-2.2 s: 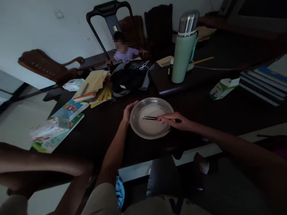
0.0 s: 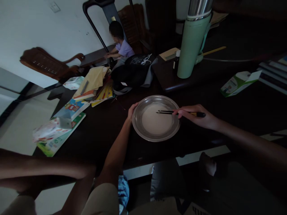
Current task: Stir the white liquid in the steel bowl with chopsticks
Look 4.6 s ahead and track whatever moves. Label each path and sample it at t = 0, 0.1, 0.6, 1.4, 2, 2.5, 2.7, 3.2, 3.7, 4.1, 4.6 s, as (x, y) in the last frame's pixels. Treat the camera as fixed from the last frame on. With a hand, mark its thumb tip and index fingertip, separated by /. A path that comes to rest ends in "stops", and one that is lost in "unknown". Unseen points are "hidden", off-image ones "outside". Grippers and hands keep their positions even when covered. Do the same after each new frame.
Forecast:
pair of black chopsticks: (181, 113) (189, 115) (172, 123) (182, 127) (185, 112) (174, 125) (172, 116) (189, 124) (177, 116) (191, 125) (175, 115)
right hand: (178, 113)/(175, 119) (183, 113)/(184, 122) (168, 123)/(165, 130) (177, 126)/(177, 135) (180, 111)/(180, 119) (171, 124)/(167, 130) (169, 116)/(166, 122) (183, 123)/(184, 132) (174, 116)/(174, 123) (185, 123)/(185, 132) (172, 117)/(170, 123)

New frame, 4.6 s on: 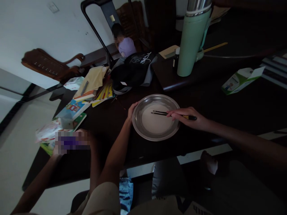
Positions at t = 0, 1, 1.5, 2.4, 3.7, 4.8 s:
pair of black chopsticks: (174, 115) (173, 113) (190, 126) (194, 117) (186, 128) (178, 125)
right hand: (171, 116)/(169, 122) (171, 114)/(167, 119) (184, 125)/(185, 134) (188, 116)/(188, 125) (180, 128)/(175, 133) (174, 125)/(170, 131)

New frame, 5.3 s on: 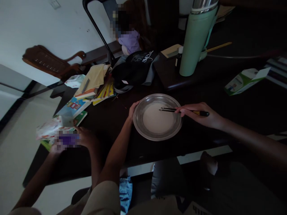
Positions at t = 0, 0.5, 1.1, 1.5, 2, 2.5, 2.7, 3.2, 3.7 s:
pair of black chopsticks: (184, 111) (183, 127) (190, 115) (187, 128) (182, 113) (184, 126) (174, 118) (197, 120) (173, 120)
right hand: (180, 111)/(176, 116) (178, 127)/(174, 133) (184, 113)/(181, 119) (181, 127)/(177, 134) (178, 112)/(174, 118) (178, 126)/(174, 132) (172, 120)/(167, 125) (189, 119)/(189, 128) (171, 121)/(166, 127)

